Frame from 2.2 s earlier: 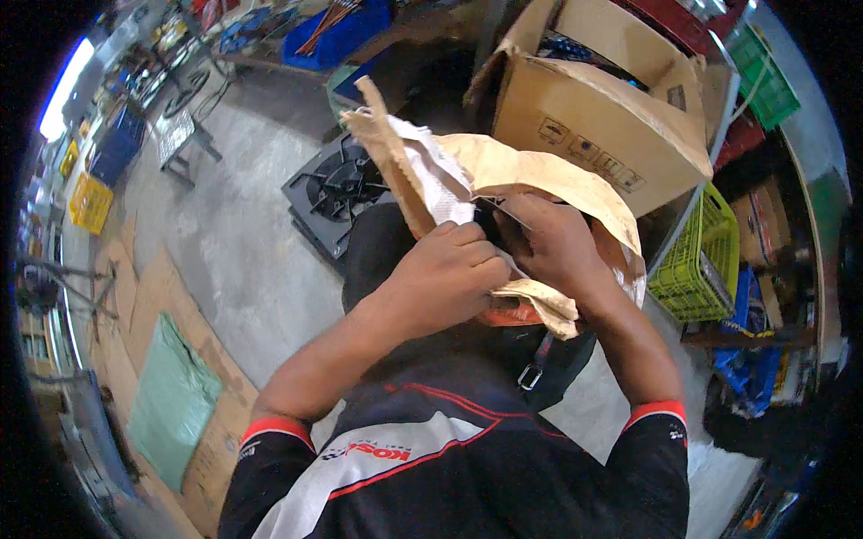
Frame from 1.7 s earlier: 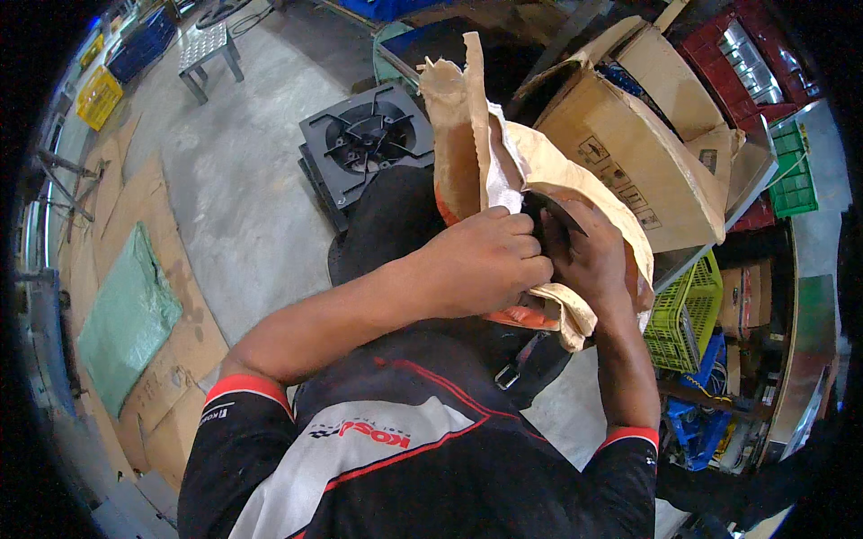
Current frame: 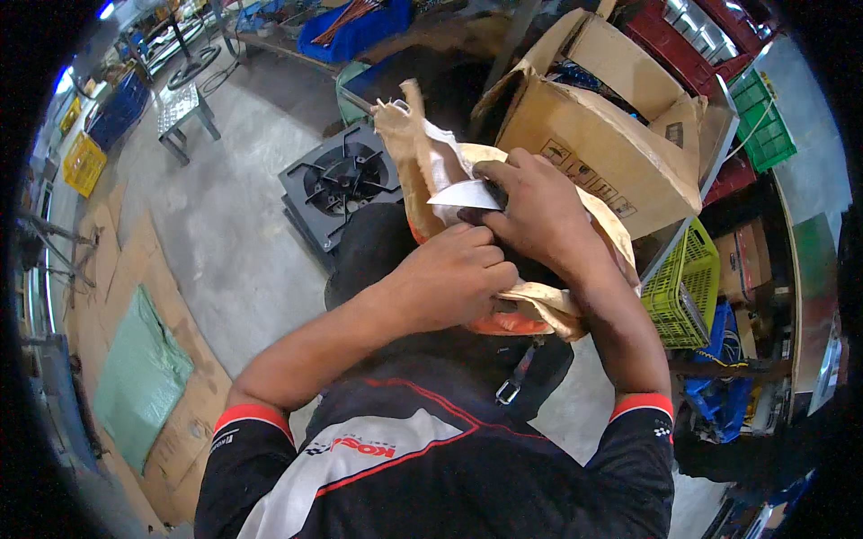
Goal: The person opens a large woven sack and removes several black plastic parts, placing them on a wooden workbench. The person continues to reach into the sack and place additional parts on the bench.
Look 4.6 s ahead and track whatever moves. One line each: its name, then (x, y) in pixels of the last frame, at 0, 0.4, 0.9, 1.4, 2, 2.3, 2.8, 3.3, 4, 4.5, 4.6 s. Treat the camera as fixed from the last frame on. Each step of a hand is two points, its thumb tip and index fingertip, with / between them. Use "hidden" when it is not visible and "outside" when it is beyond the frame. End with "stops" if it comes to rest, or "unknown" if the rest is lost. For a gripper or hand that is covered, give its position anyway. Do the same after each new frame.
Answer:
tan woven sack with white lining: (506, 222) (516, 224) (518, 224) (523, 229) (519, 220) (507, 212) (501, 214) stops
steel knife: (469, 197) (517, 157) (513, 181) (521, 168) (527, 244) (509, 235) (499, 242) (502, 227) (482, 228) stops
left hand: (486, 299)/(493, 283) (489, 292)/(514, 268) (467, 248)/(493, 233) (474, 248)/(490, 240) (466, 267)/(483, 255) (468, 273)/(483, 261) (463, 278)/(473, 266) (465, 277)/(478, 264) (449, 285)/(461, 270) (460, 288)/(469, 275) (457, 287)/(462, 274)
right hand: (498, 198)/(494, 166) (507, 175)/(510, 153) (515, 202)/(518, 179) (515, 189)/(524, 180) (524, 260)/(520, 247) (495, 246)/(492, 231) (496, 253)/(488, 227) (482, 230)/(479, 209) (479, 239)/(478, 223) (476, 241)/(477, 222) (473, 231)/(475, 218)

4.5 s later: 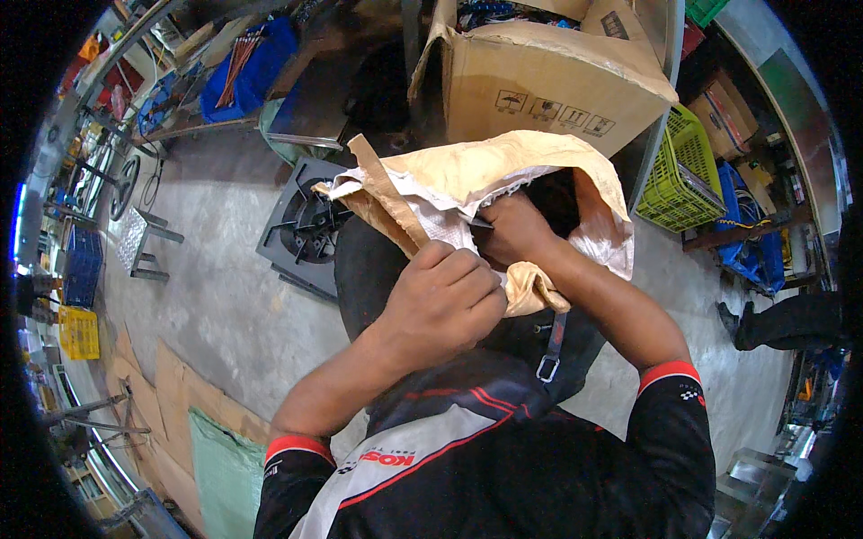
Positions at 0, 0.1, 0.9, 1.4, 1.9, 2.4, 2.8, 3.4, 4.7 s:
tan woven sack with white lining: (485, 202) (486, 200) (488, 201) (490, 198) (505, 209) (489, 210) (491, 208) (489, 206) (496, 220)
steel knife: (480, 224) (475, 220) (458, 211) (471, 196) (480, 153) (446, 208) (455, 208) (456, 209) (479, 160)
left hand: (488, 311)/(491, 297) (484, 311)/(484, 298) (494, 317)/(491, 307) (482, 310)/(494, 295) (437, 255)/(459, 239) (427, 276)/(441, 267) (438, 277)/(445, 268) (430, 292)/(437, 285) (444, 291)/(452, 274)
right hand: (476, 237)/(467, 216) (468, 230)/(464, 214) (467, 233)/(453, 205) (456, 215)/(440, 199) (463, 182)/(456, 177) (462, 222)/(442, 199) (458, 212)/(446, 194) (449, 216)/(442, 197) (445, 172)/(464, 171)

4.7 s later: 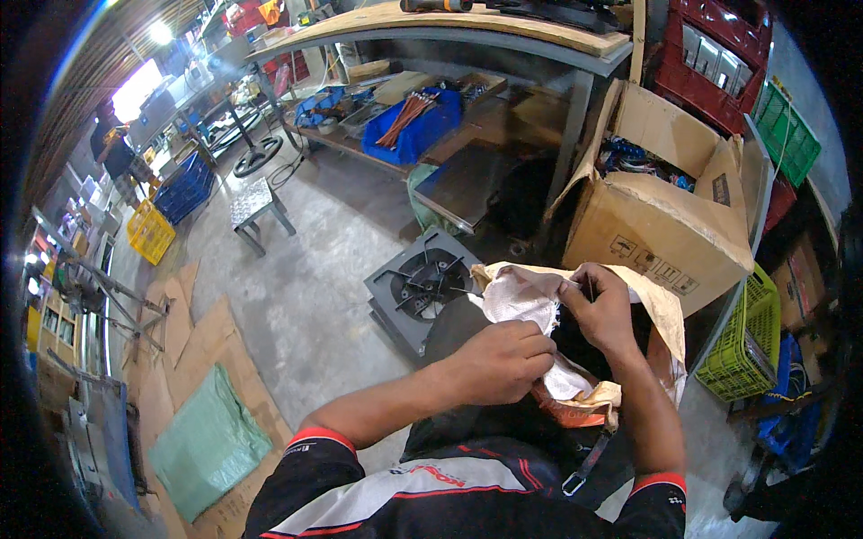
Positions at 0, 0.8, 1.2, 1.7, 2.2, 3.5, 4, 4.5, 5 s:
steel knife: (589, 287) (598, 278) (590, 318) (549, 316) (548, 311) (552, 335) (535, 311) (541, 324) (540, 325)
left hand: (528, 376)/(540, 365) (537, 344)/(548, 329) (507, 347)/(525, 339) (504, 346)/(525, 339) (506, 347)/(527, 339) (501, 378)/(520, 366) (504, 374)/(521, 363) (496, 381)/(515, 371) (506, 379)/(517, 370)
right hand: (562, 288)/(576, 292) (571, 278)/(582, 283) (575, 314)/(579, 303) (548, 336)/(543, 323) (543, 330)/(547, 321) (558, 345)/(559, 338) (521, 321)/(518, 309) stops

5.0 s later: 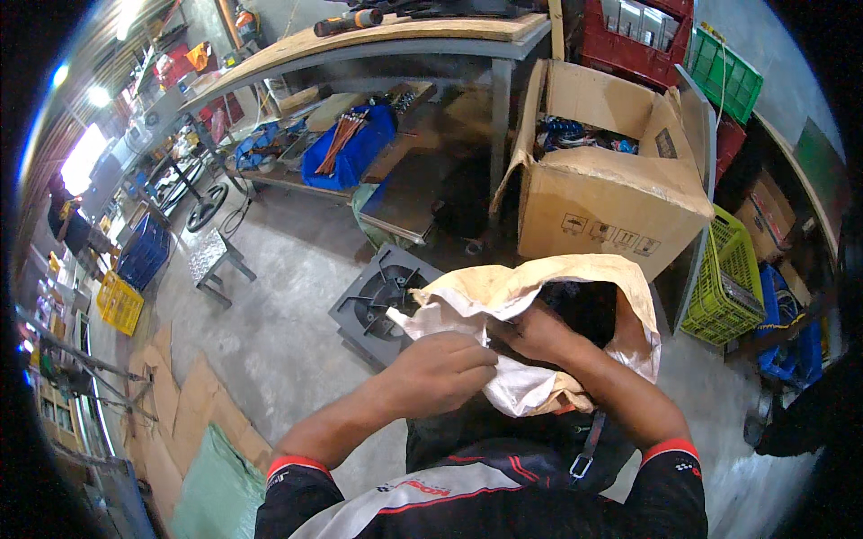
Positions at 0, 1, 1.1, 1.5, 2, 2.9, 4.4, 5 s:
tan woven sack with white lining: (539, 323) (537, 325) (538, 323) (535, 321) (533, 316) (525, 308) (517, 292) (517, 292)
steel knife: (504, 322) (516, 307) (519, 302) (537, 313) (559, 319) hidden hidden hidden
left hand: (477, 385)/(486, 373) (478, 374)/(479, 364) (478, 378)/(479, 367) (483, 378)/(481, 369) (495, 383)/(491, 375) (521, 365)/(520, 352) (351, 184)/(347, 181) unknown
right hand: (489, 322)/(481, 306) (505, 316)/(495, 306) (506, 320)/(496, 302) (521, 325)/(513, 312) (538, 330)/(535, 321) (480, 270)/(499, 262) (448, 49)/(452, 31) unknown

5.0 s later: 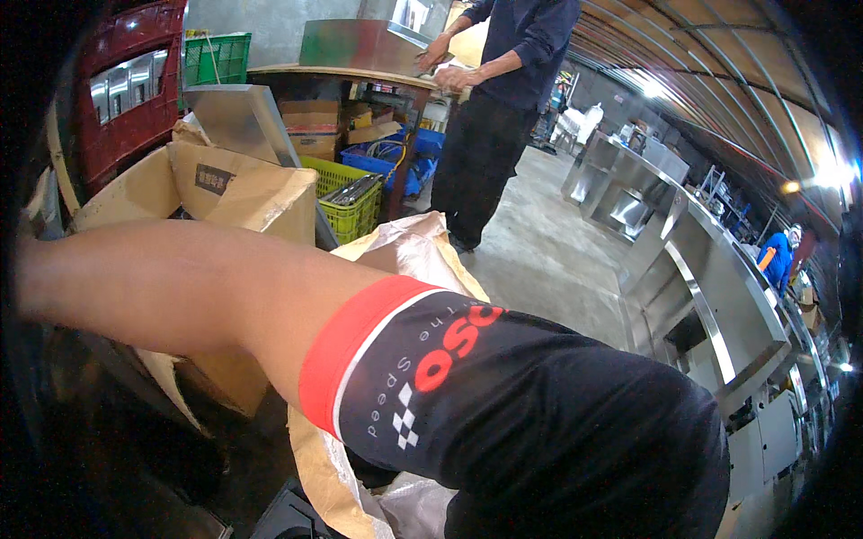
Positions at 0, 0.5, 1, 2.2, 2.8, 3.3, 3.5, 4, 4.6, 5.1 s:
tan woven sack with white lining: (398, 290) (398, 290) (398, 290) (302, 435) (332, 434) (361, 386) (396, 433) (451, 433) (472, 416) (471, 450)
steel knife: hidden hidden hidden hidden hidden hidden (559, 347) (513, 379) (592, 298) (493, 275)

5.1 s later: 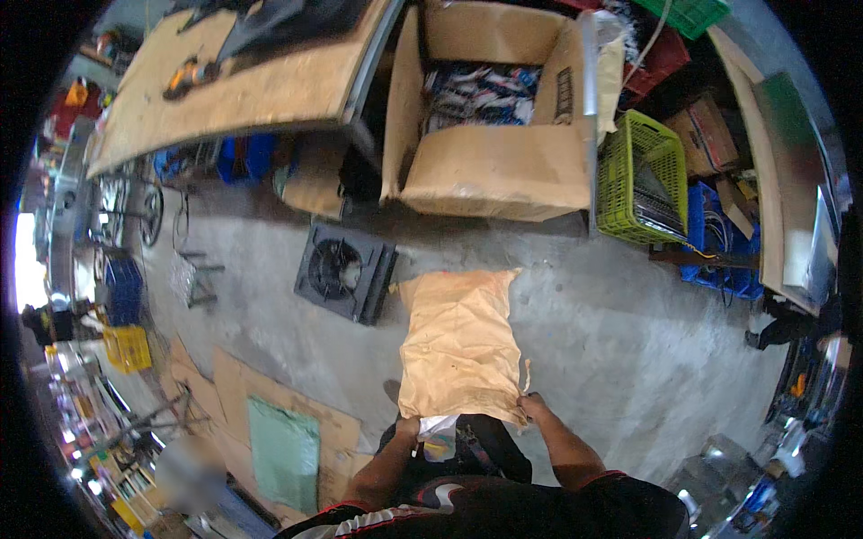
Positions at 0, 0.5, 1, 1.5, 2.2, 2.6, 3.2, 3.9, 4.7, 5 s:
tan woven sack with white lining: (461, 348) (440, 241) (448, 253) (454, 271) (459, 286) (453, 279) (453, 284) (452, 288) stops
steel knife: (552, 346) (535, 214) (500, 251) (422, 294) (394, 364) (416, 325) (388, 299) hidden hidden hidden
left hand: (416, 408)/(421, 417) (362, 228)/(371, 233) (383, 270)/(389, 269) (372, 277)/(374, 298) (392, 325)/(362, 293) (380, 326)/(364, 301) (375, 301)/(366, 300) (369, 306)/(363, 306) (365, 315)/(359, 311) (363, 313)/(359, 311)
right hand: (516, 402)/(521, 405) (511, 216)/(513, 214) (488, 253)/(501, 239) (421, 305)/(423, 291) (410, 377)/(401, 355) (419, 342)/(423, 327) (393, 311)/(405, 309) (378, 310)/(382, 309) (375, 303)/(379, 299) (368, 302)/(377, 306)

